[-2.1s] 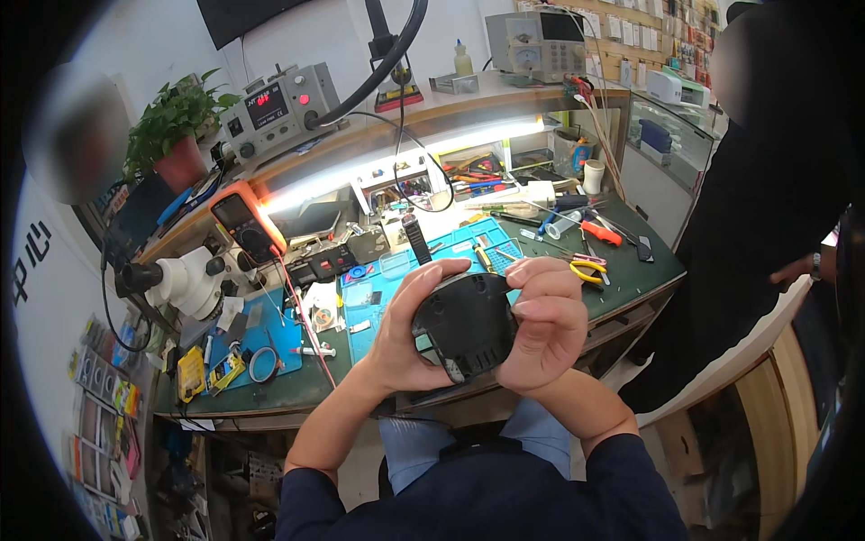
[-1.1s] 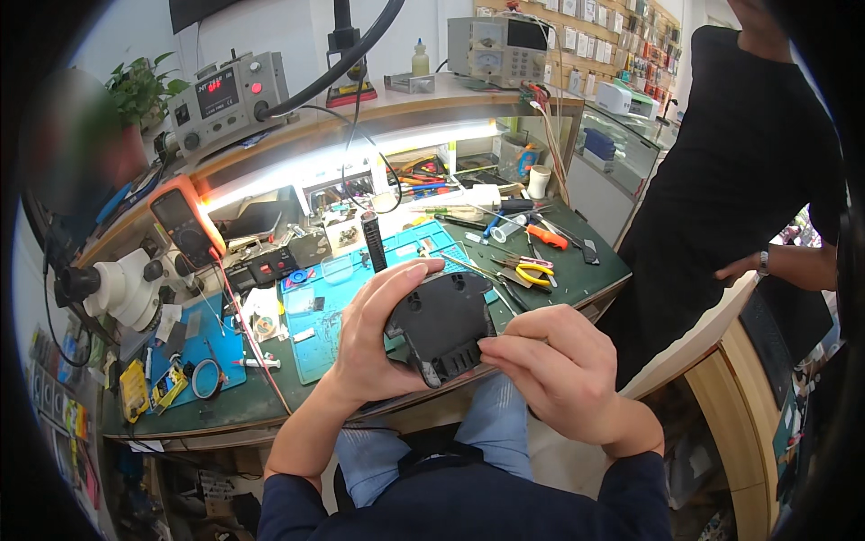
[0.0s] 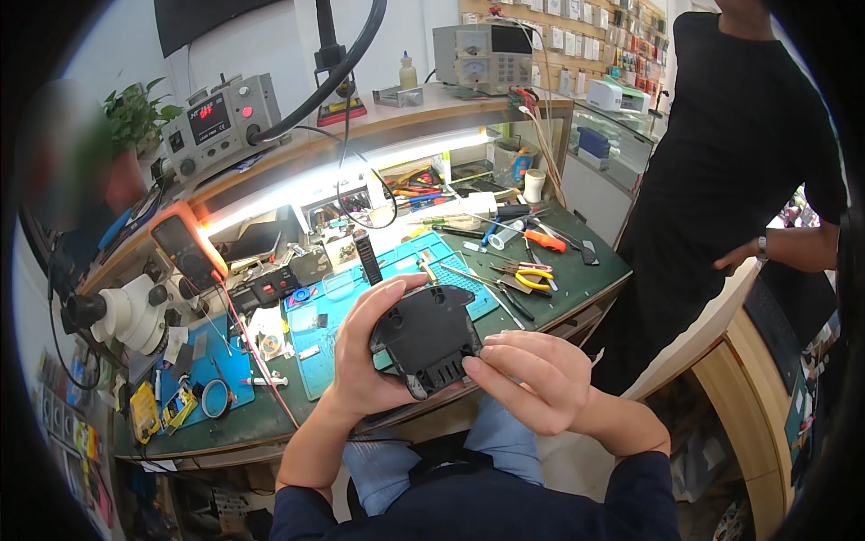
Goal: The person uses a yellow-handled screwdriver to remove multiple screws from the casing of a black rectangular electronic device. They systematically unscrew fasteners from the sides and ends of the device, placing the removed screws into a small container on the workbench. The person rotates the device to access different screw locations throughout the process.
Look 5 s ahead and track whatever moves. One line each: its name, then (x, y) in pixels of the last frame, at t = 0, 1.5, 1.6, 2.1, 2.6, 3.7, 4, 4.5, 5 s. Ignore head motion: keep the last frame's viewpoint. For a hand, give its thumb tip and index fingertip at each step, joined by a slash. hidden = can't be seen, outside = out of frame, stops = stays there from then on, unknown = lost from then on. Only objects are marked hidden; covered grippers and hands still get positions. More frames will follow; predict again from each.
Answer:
black rectangular battery pack: (424, 338) (416, 351) (415, 351) (415, 346) (416, 358) (416, 323) stops
yellow and black screwdriver: (427, 269) (427, 269) (427, 269) (427, 269) (427, 269) (435, 261) (589, 267) (572, 363) (568, 372)
left hand: (459, 385)/(399, 282) (454, 397)/(393, 299) (453, 399)/(391, 299) (453, 393)/(388, 292) (452, 403)/(388, 309) (455, 381)/(384, 266) (455, 375)/(389, 271) stops
right hand: (488, 373)/(477, 356) (482, 390)/(471, 367) (482, 388)/(472, 368) (478, 379)/(465, 365) (465, 392)/(454, 380) (440, 274)/(447, 234) (564, 272)/(626, 221) (526, 382)/(615, 345) (521, 390)/(585, 354)

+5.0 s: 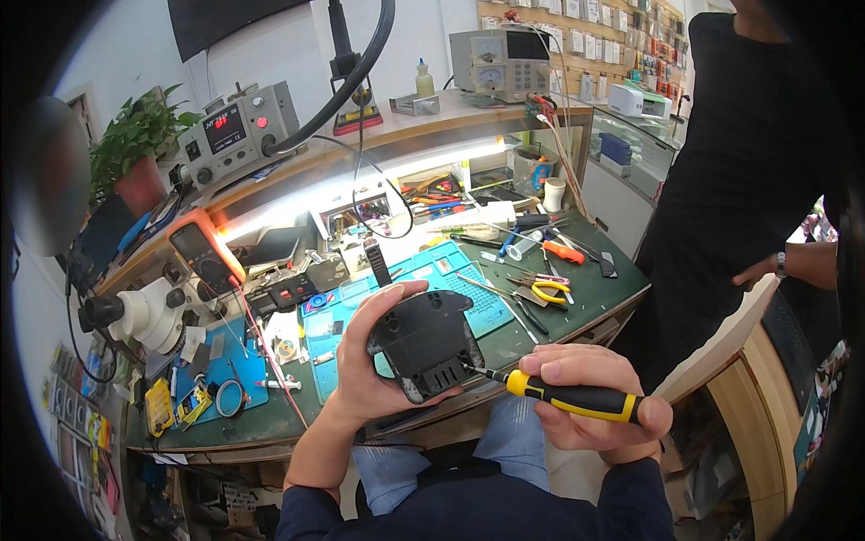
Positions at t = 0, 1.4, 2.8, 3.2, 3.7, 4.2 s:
black rectangular battery pack: (424, 344) (406, 346) (399, 334) (377, 281) (333, 291) (416, 312)
yellow and black screwdriver: (570, 398) (535, 351) (503, 260) (510, 273) stops
left hand: (460, 390)/(399, 286) (455, 397)/(391, 291) (447, 386)/(374, 275) (374, 311)/(379, 218) (245, 282)/(253, 247) (333, 334)/(344, 316)
right hand: (522, 413)/(585, 386) (493, 379)/(554, 283) (508, 279)/(504, 246) (421, 356)/(412, 272) (391, 326)/(381, 261) (453, 313)/(435, 251)

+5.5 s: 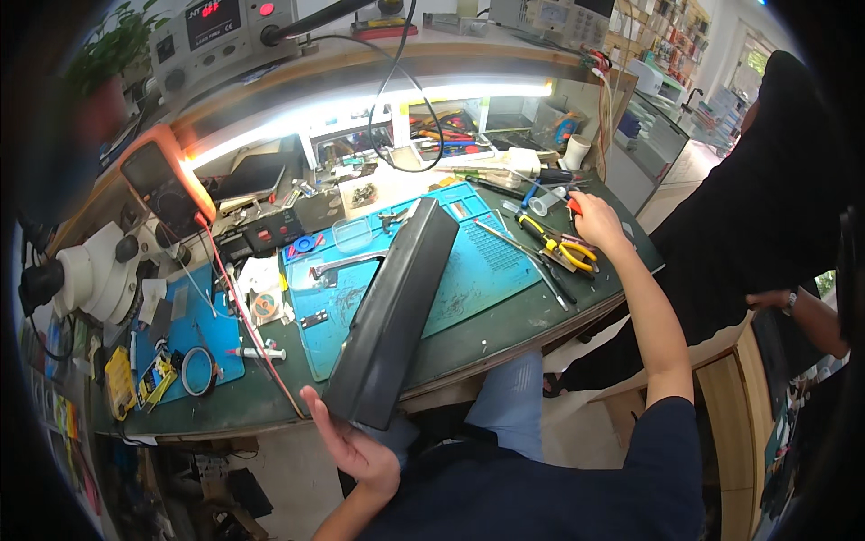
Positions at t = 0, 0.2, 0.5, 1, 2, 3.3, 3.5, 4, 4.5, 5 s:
black rectangular battery pack: (393, 311) (381, 308) (381, 309) (381, 306) (443, 329) stops
long orange-handled screwdriver: (573, 204) (577, 199) (593, 256) (375, 412) (497, 503) (463, 538) (458, 539) (462, 527) (471, 503) (475, 502)
left hand: (347, 429)/(311, 398) (340, 423)/(301, 389) (290, 445)/(251, 413) (328, 400)/(330, 370) (433, 463)/(437, 459) (407, 471)/(412, 473) (410, 468)/(415, 468) (444, 438)/(452, 436) (458, 399)/(476, 381) (458, 396)/(477, 382)
right hand: (580, 211)/(573, 193) (587, 213)/(581, 197) (582, 271)/(583, 258) (368, 419)/(407, 354) (506, 518)/(509, 499) outside/(472, 538) outside/(468, 540) outside/(470, 533) (467, 533)/(489, 509) (470, 533)/(493, 506)

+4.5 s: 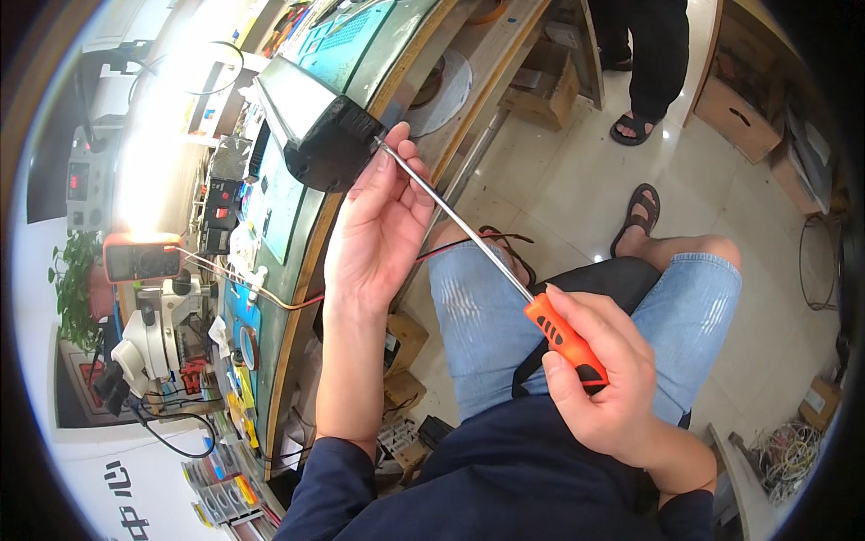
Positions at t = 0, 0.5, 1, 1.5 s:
long orange-handled screwdriver: (530, 299) (521, 292) (527, 281) (522, 278)
right hand: (555, 359)/(554, 294) (546, 357)/(545, 283) (563, 349)/(549, 266) (566, 324)/(547, 266)

